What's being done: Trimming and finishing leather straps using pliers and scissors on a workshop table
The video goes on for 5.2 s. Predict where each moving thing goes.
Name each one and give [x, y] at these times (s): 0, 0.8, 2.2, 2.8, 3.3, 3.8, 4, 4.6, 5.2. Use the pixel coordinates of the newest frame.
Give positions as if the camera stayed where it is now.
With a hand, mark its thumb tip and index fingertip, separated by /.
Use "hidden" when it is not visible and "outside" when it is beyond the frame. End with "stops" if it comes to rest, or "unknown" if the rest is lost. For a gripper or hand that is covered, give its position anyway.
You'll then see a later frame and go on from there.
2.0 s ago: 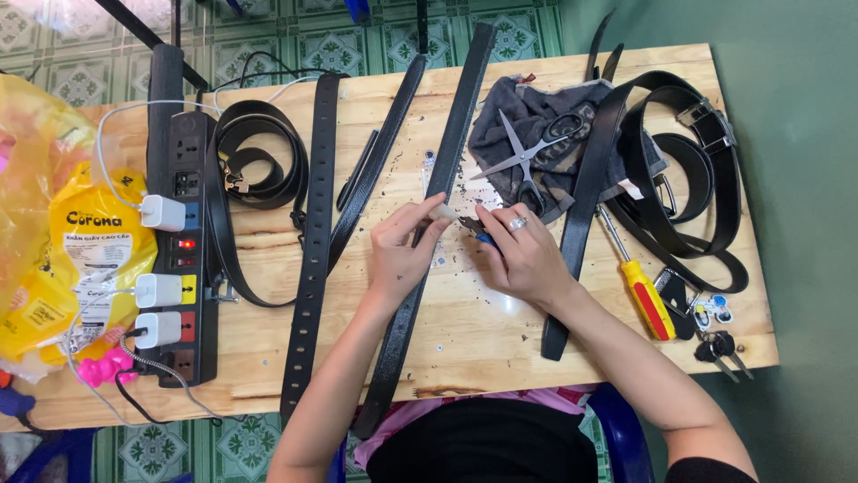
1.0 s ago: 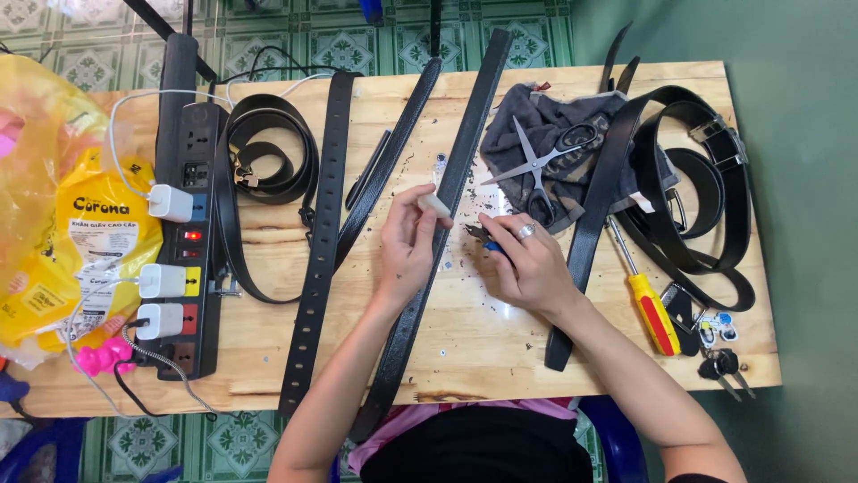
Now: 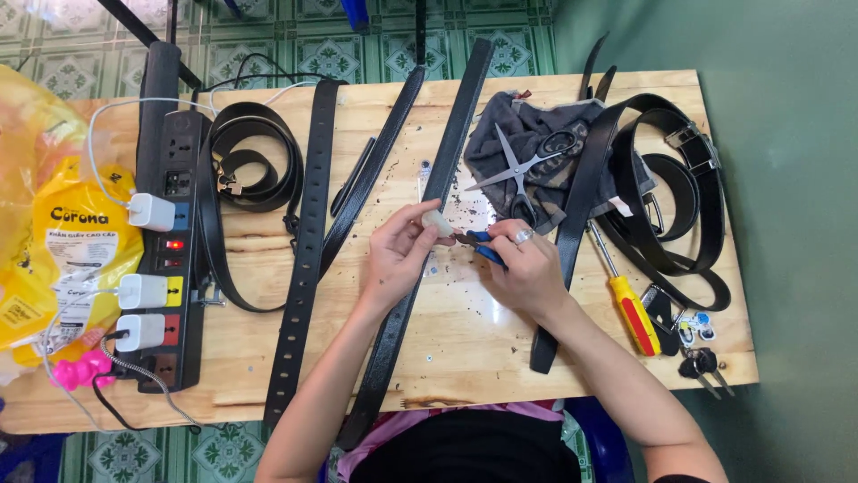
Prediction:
blue-handled cutting pliers: [479, 244] [484, 245] [482, 252] [485, 249] [491, 239] [494, 246] [496, 242] [490, 239] [486, 249]
small translucent white plastic piece: [437, 223] [444, 231] [446, 235] [450, 237] [461, 240] [464, 251] [463, 250] stops
left hand: [435, 227]/[438, 199] [446, 233]/[444, 206] [448, 237]/[443, 210] [457, 241]/[451, 225] [461, 242]/[459, 229] [467, 255]/[460, 239] [467, 255]/[457, 238] [469, 250]/[459, 230] [468, 249]/[460, 226]
right hand: [481, 239]/[495, 255] [485, 238]/[498, 253] [469, 257]/[473, 246] [482, 249]/[489, 258] [491, 245]/[496, 247] [503, 247]/[501, 251] [498, 245]/[500, 250] [504, 242]/[499, 251] [495, 251]/[495, 257]

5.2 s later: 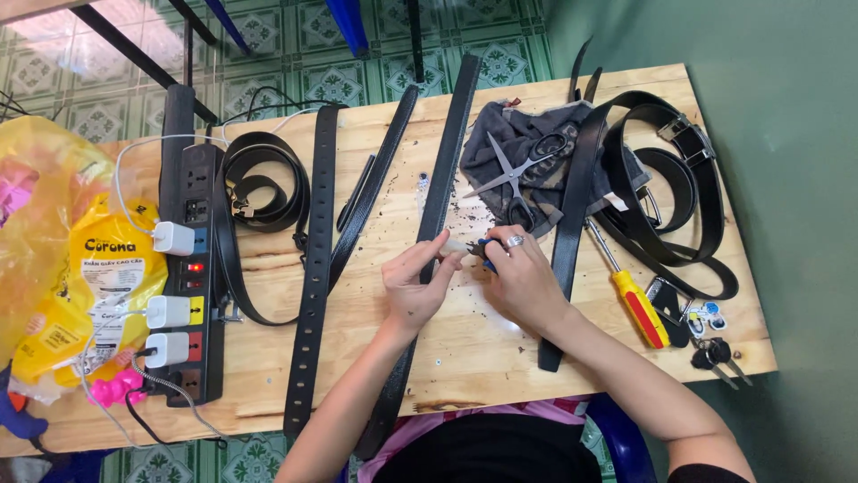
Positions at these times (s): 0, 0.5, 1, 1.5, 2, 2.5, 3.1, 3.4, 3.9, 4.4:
blue-handled cutting pliers: [484, 252] [487, 256] [490, 259] [489, 270] [484, 267] [492, 257] [507, 244] [518, 233] [514, 238] [507, 244]
small translucent white plastic piece: [454, 247] [456, 245] [457, 246] [458, 249] [442, 238] [387, 222] [400, 225] [401, 230] [401, 238] [377, 211]
left hand: [464, 253]/[453, 231] [465, 253]/[455, 230] [463, 253]/[455, 227] [454, 246]/[463, 224] [428, 235]/[441, 213] [395, 219]/[393, 215] [459, 262]/[456, 256] [406, 253]/[406, 268] [398, 255]/[405, 228] [384, 238]/[376, 201]
right hand: [493, 254]/[493, 259] [473, 258]/[482, 243] [477, 263]/[488, 255] [467, 281]/[473, 273] [469, 270]/[476, 263] [475, 258]/[483, 254] [488, 244]/[496, 245] [500, 232]/[511, 237] [494, 237]/[504, 242] [486, 243]/[495, 244]

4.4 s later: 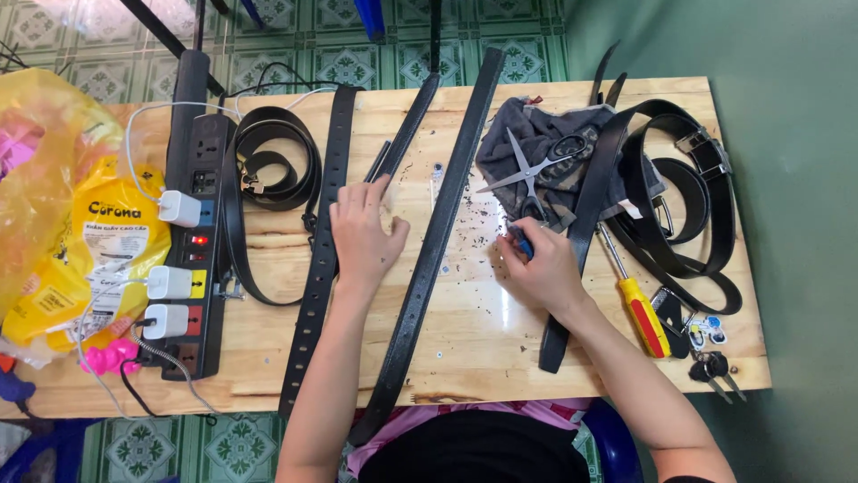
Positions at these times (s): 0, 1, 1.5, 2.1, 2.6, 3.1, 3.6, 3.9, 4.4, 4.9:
blue-handled cutting pliers: [520, 241] [491, 258] [493, 258] [492, 259] [500, 257] [496, 249] [493, 249] [486, 244] stops
left hand: [395, 225]/[391, 187] [470, 252]/[472, 252] [461, 243]/[458, 247] [439, 225]/[452, 224] [450, 228]/[456, 226] [443, 227]/[449, 222] [447, 223]/[444, 213] [446, 224]/[447, 216] [453, 232]/[457, 223] [457, 235]/[462, 229]
right hand: [499, 239]/[509, 240] [484, 263]/[480, 236] [488, 258]/[482, 232] [490, 261]/[481, 236] [491, 256]/[505, 257] [481, 252]/[500, 252] [477, 252]/[495, 249] [473, 252]/[490, 248] stops

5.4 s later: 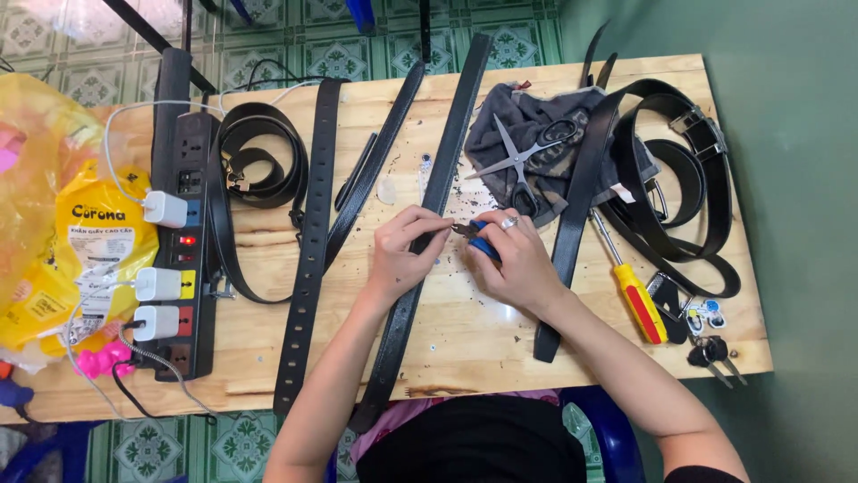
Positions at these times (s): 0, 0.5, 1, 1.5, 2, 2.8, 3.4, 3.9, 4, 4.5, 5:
right hand: [467, 245]/[481, 243] [468, 248]/[485, 245] [468, 249]/[488, 259] [471, 248]/[496, 271] [469, 247]/[485, 260] [473, 242]/[486, 248] [471, 245]/[485, 250] [467, 250]/[485, 251] [468, 251]/[486, 251] [474, 250]/[496, 258] [472, 251]/[485, 274]

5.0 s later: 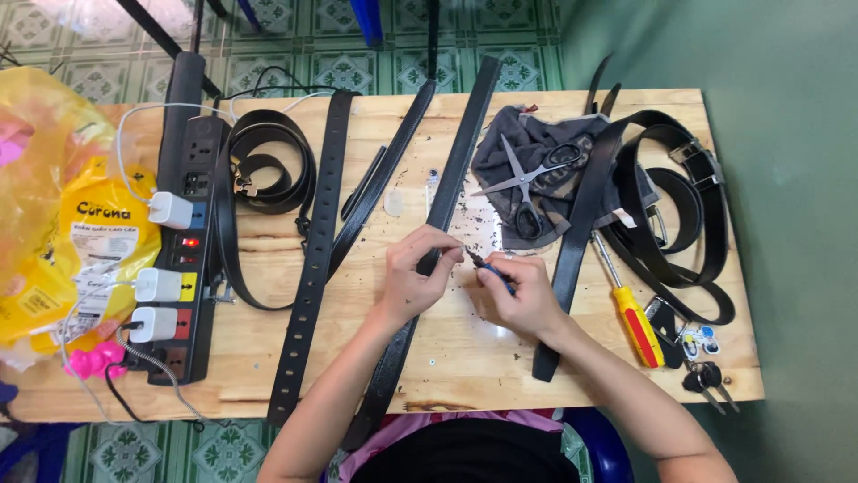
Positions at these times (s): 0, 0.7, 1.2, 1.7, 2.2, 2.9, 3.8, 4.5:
left hand: [463, 244]/[465, 250] [455, 238]/[457, 241] [458, 241]/[461, 243] [460, 244]/[463, 246] [463, 248]/[465, 251] [454, 240]/[458, 242] [455, 240]/[454, 233] [458, 247]/[451, 236]
right hand: [478, 269]/[489, 292] [482, 269]/[488, 291] [475, 265]/[492, 264] [473, 267]/[493, 265] [472, 267]/[501, 279] [477, 249]/[492, 312] [481, 261]/[493, 264] [473, 266]/[485, 264]

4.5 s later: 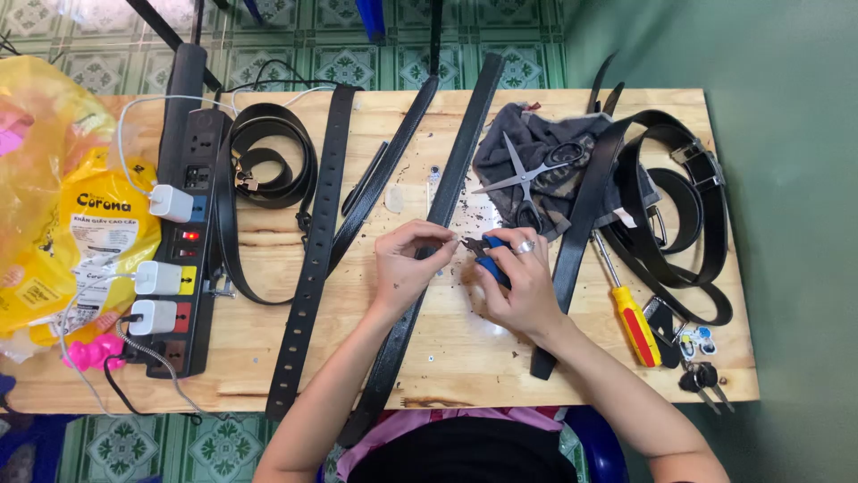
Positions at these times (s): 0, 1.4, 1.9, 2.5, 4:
blue-handled cutting pliers: [487, 255] [490, 262] [494, 268] [495, 276] [487, 272]
left hand: [460, 243]/[453, 232] [459, 246]/[459, 235] [459, 244]/[461, 238] [422, 215]/[424, 210] [465, 260]/[477, 255]
right hand: [475, 262]/[486, 260] [477, 265]/[497, 280] [477, 267]/[489, 284] [479, 275]/[497, 291] [469, 274]/[491, 278]

